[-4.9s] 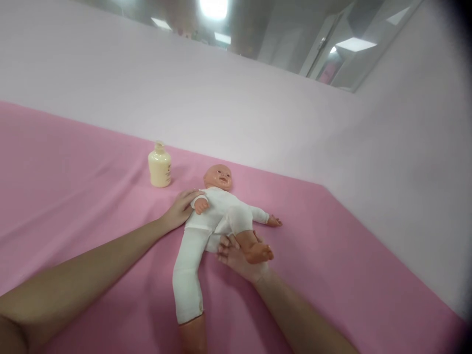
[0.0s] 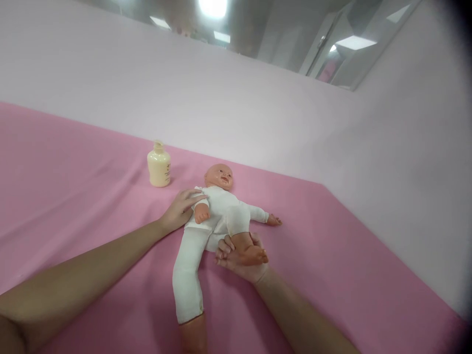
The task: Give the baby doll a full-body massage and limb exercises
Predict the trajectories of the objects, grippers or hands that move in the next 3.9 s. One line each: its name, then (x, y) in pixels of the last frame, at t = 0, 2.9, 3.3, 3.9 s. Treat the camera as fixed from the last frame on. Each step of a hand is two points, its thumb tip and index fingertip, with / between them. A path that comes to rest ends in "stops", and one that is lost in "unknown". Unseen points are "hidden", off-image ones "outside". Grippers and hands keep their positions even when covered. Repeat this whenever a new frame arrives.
left hand: (191, 205)/(206, 198) (196, 198)/(200, 190) (186, 190)/(187, 186) (192, 196)/(198, 195)

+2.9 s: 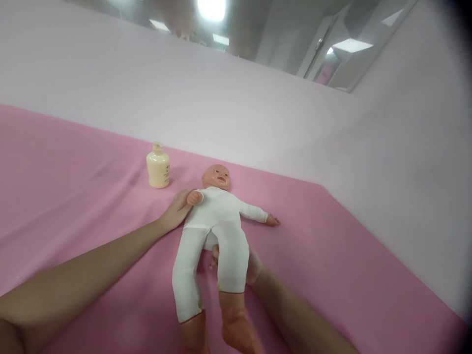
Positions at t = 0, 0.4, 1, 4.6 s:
left hand: (195, 200)/(199, 191) (185, 192)/(186, 187) (192, 197)/(197, 196) (204, 274)/(205, 271)

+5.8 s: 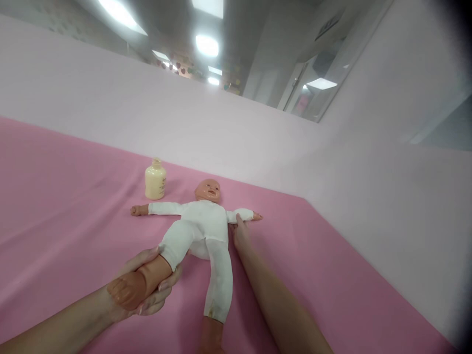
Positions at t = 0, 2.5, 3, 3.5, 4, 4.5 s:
right hand: (238, 211)/(241, 207) (223, 221)/(218, 211) (236, 213)/(238, 208) (237, 213)/(238, 208) (226, 217)/(227, 206) (221, 225)/(214, 214)

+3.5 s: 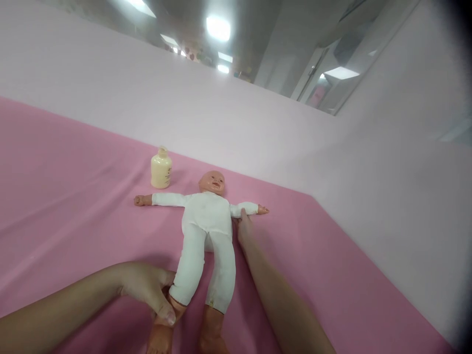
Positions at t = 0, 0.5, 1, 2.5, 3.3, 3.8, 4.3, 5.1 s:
left hand: (163, 333)/(185, 307) (168, 227)/(175, 250) (180, 227)/(179, 238) (171, 299)/(192, 286) (179, 234)/(183, 251) (179, 232)/(183, 250) (161, 305)/(195, 291) (153, 324)/(194, 296)
right hand: (242, 207)/(243, 202) (231, 211)/(232, 199) (226, 218)/(218, 207) (245, 210)/(245, 203) (228, 214)/(222, 204) (228, 216)/(221, 206) (238, 209)/(238, 200) (246, 208)/(242, 203)

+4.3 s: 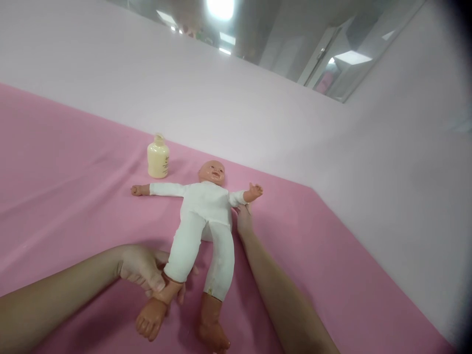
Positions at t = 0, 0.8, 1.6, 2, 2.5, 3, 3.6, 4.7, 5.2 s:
left hand: (159, 294)/(194, 280) (152, 312)/(193, 284) (172, 212)/(171, 225) (173, 214)/(172, 231) (170, 241)/(173, 264) (171, 290)/(189, 276) (175, 228)/(171, 253) (177, 245)/(186, 264) (178, 284)/(193, 279)
right hand: (238, 200)/(239, 191) (246, 199)/(242, 194) (225, 210)/(218, 197) (224, 209)/(222, 195) (247, 198)/(247, 191) (253, 201)/(245, 195) (227, 203)/(227, 193) (241, 198)/(240, 193) (246, 200)/(241, 197)

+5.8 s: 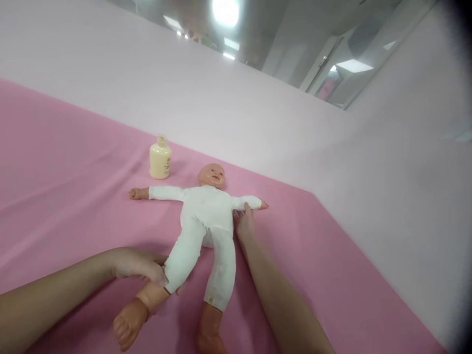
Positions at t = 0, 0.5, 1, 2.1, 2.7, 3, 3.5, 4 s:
left hand: (165, 285)/(177, 290) (166, 217)/(178, 241) (169, 216)/(177, 240) (161, 297)/(170, 307) (175, 223)/(182, 247) (178, 224)/(185, 247) (176, 248)/(186, 271) (168, 300)/(168, 301)
right hand: (244, 203)/(245, 199) (226, 208)/(227, 197) (225, 209)/(223, 197) (246, 201)/(241, 201) (228, 208)/(229, 201) (228, 212)/(225, 203) (231, 206)/(237, 196) (245, 201)/(241, 198)

